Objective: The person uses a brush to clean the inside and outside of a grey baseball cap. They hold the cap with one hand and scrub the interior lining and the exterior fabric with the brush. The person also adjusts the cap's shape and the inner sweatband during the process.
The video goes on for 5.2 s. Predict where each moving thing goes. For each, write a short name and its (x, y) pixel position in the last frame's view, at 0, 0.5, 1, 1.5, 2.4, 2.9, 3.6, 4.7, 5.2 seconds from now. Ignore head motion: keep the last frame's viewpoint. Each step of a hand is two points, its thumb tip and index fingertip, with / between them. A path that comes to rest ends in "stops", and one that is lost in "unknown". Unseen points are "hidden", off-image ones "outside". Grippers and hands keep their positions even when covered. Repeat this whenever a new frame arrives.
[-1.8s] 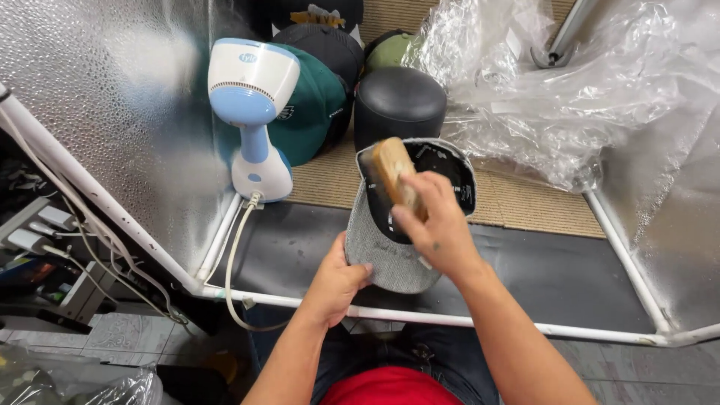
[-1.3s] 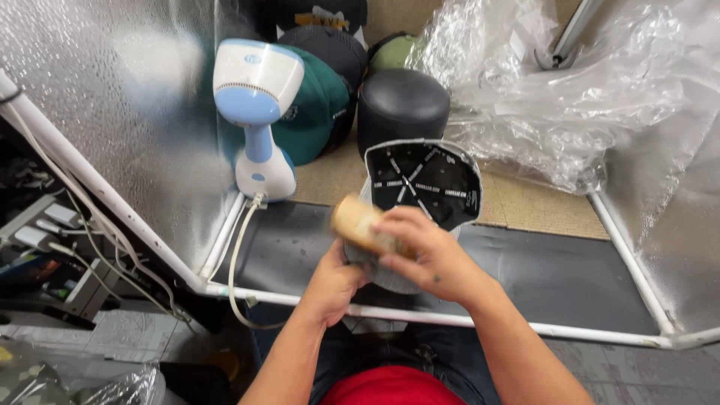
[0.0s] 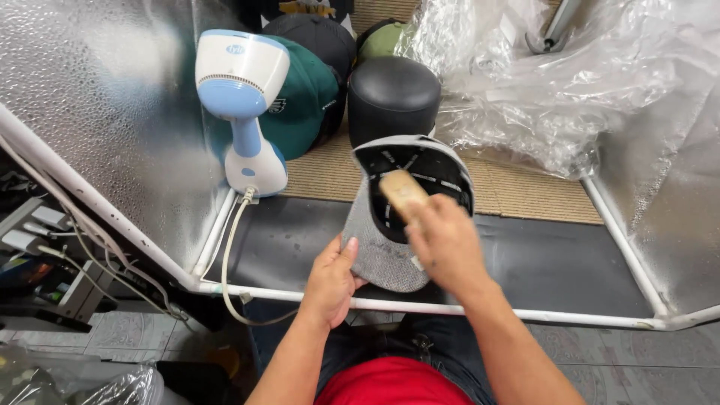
grey baseball cap: (403, 211) (402, 196) (392, 198) (395, 204) (397, 209) (403, 215) (394, 222) (395, 220) (385, 206)
wooden bristle brush: (406, 198) (389, 250) (412, 252) (397, 192) (408, 223) (410, 206) (425, 186) (426, 204) (395, 218)
left hand: (355, 238)/(362, 224) (354, 228)/(364, 211) (345, 233)/(362, 222) (371, 240)/(361, 221) (363, 242)/(355, 224) (360, 244)/(359, 223) (351, 245)/(358, 220) (349, 266)/(342, 268) (340, 247)/(329, 262)
right hand: (410, 227)/(408, 209) (394, 289)/(397, 257) (424, 289)/(420, 265) (413, 192)/(405, 170) (411, 223)/(405, 212) (418, 223)/(410, 199) (432, 210)/(431, 195) (434, 215)/(432, 201) (399, 242)/(397, 226)

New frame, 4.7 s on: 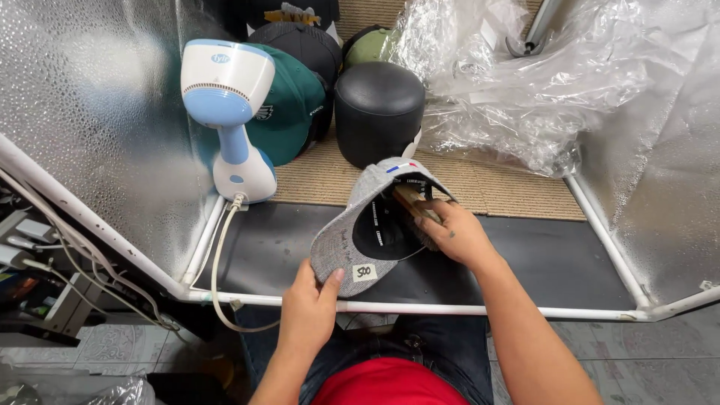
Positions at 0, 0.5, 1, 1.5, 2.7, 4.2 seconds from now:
grey baseball cap: (382, 225) (372, 212) (376, 213) (376, 210) (367, 210) (392, 194)
wooden bristle brush: (414, 209) (384, 223) (423, 206) (375, 232) (388, 220) (374, 244)
left hand: (338, 272)/(331, 274) (329, 253)/(318, 267) (321, 247)/(318, 261) (326, 247)/(326, 246) (307, 243)/(310, 233) (351, 171)/(343, 170)
right hand: (422, 220)/(420, 206) (387, 247)/(385, 231) (423, 226)/(422, 200) (377, 253)/(372, 235) (402, 244)/(405, 231) (389, 262)/(380, 247)

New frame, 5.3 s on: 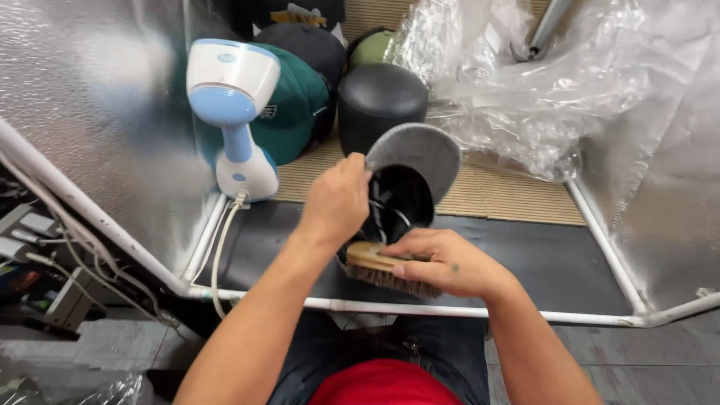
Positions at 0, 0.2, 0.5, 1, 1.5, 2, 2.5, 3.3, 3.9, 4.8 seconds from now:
grey baseball cap: (403, 194) (411, 189) (415, 201) (427, 189) (423, 198) (417, 201) (415, 198) (417, 194) (411, 203) (408, 192)
wooden bristle brush: (389, 268) (425, 233) (402, 230) (403, 240) (397, 233) (395, 258) (413, 214) (405, 219) (392, 249) (386, 216)
left hand: (366, 174)/(359, 172) (373, 164)/(372, 167) (390, 178)/(392, 183) (391, 155)/(400, 161) (398, 165)/(405, 165) (397, 165)/(401, 160) (397, 173)/(399, 166) (398, 168)/(401, 164) (392, 166)/(395, 161) (387, 169)/(388, 160)
right hand: (395, 273)/(384, 257) (428, 246)/(421, 222) (392, 247)/(393, 230) (410, 272)/(414, 255) (400, 260)/(398, 240) (407, 278)/(398, 260) (414, 236)/(415, 216) (400, 229)/(405, 216) (405, 267)/(401, 250) (385, 237)/(387, 219)

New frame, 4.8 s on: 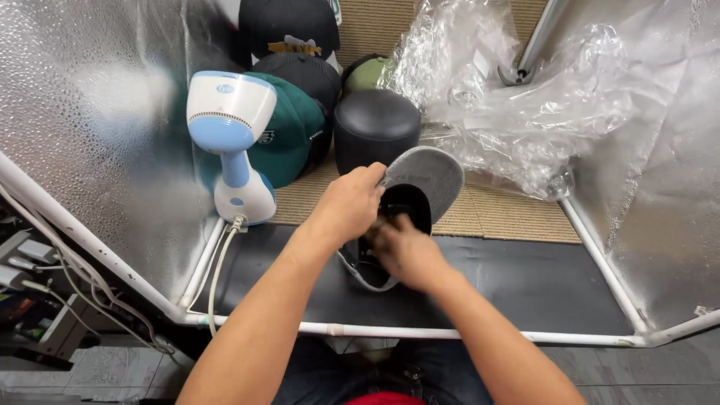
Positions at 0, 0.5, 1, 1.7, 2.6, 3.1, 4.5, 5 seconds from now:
grey baseball cap: (401, 211) (400, 214) (413, 241) (406, 242) (406, 237) (414, 234) (400, 227) (392, 240)
wooden bristle brush: (380, 234) (377, 295) (375, 190) (361, 209) (394, 174) (349, 244) (368, 296) (392, 225)
left hand: (379, 189)/(380, 180) (375, 183)/(380, 172) (384, 265)/(369, 239) (379, 273)/(353, 248) (382, 268)/(357, 244) (389, 268)/(353, 244) (340, 243)/(345, 236) (358, 271)/(355, 251)
right hand: (380, 256)/(381, 237) (388, 309)/(378, 291) (387, 216)/(383, 190) (379, 234)/(363, 216) (397, 204)/(399, 180) (363, 263)/(351, 245) (386, 325)/(376, 304) (403, 222)/(400, 204)

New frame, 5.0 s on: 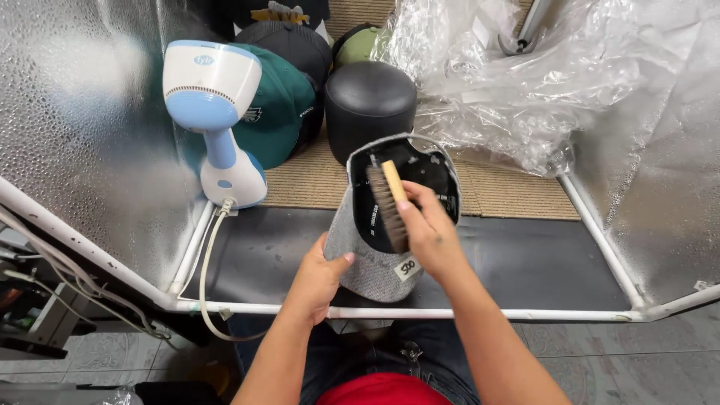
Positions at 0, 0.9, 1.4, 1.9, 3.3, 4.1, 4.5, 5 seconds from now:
grey baseball cap: (389, 219) (390, 224) (389, 223) (378, 226) (377, 212) (373, 215) (361, 217) (364, 217)
wooden bristle brush: (389, 205) (417, 244) (404, 209) (387, 227) (381, 241) (395, 221) (413, 217) (390, 215)
left hand: (355, 252)/(351, 231) (348, 252)/(344, 233) (342, 247)/(347, 232) (322, 235)/(330, 220) (315, 236)/(312, 204) (307, 244)/(301, 206) (296, 241)/(289, 211) (301, 241)/(295, 211)
right hand: (401, 201)/(398, 182) (424, 242)/(416, 232) (408, 226)/(407, 204) (397, 255)/(395, 235) (390, 270)/(386, 245) (403, 242)/(404, 220) (423, 237)/(424, 217) (400, 243)/(398, 218)

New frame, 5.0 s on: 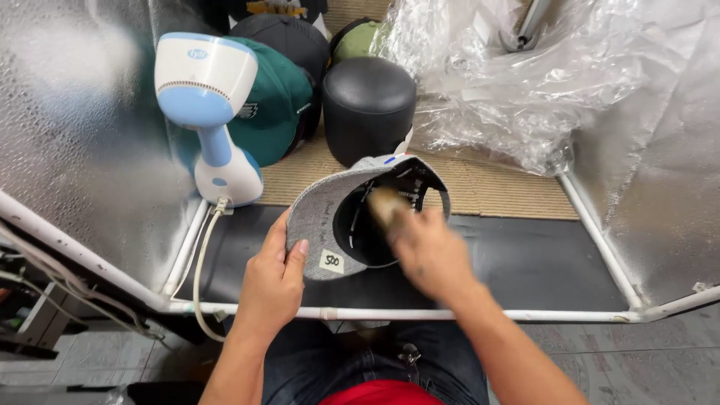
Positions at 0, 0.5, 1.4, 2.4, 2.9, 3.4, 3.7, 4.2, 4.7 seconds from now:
grey baseball cap: (364, 216) (365, 215) (367, 208) (388, 197) (385, 198) (384, 196) (386, 192) (395, 212) (405, 203)
wooden bristle brush: (390, 214) (381, 230) (367, 229) (364, 247) (365, 230) (358, 252) (364, 243) (415, 223) (375, 250)
left hand: (300, 240)/(294, 208) (298, 243)/(295, 207) (322, 247)/(289, 218) (367, 152)/(367, 146) (363, 153)/(362, 146) (363, 157)/(365, 149) (362, 159)/(364, 148) (400, 164)/(409, 155) (400, 154)/(416, 136)
right hand: (400, 241)/(398, 216) (392, 252)/(393, 236) (371, 254)/(375, 233) (379, 266)/(372, 252) (380, 243)/(374, 230) (369, 273)/(360, 257) (376, 268)/(367, 251) (422, 247)/(421, 228) (388, 275)/(388, 256)

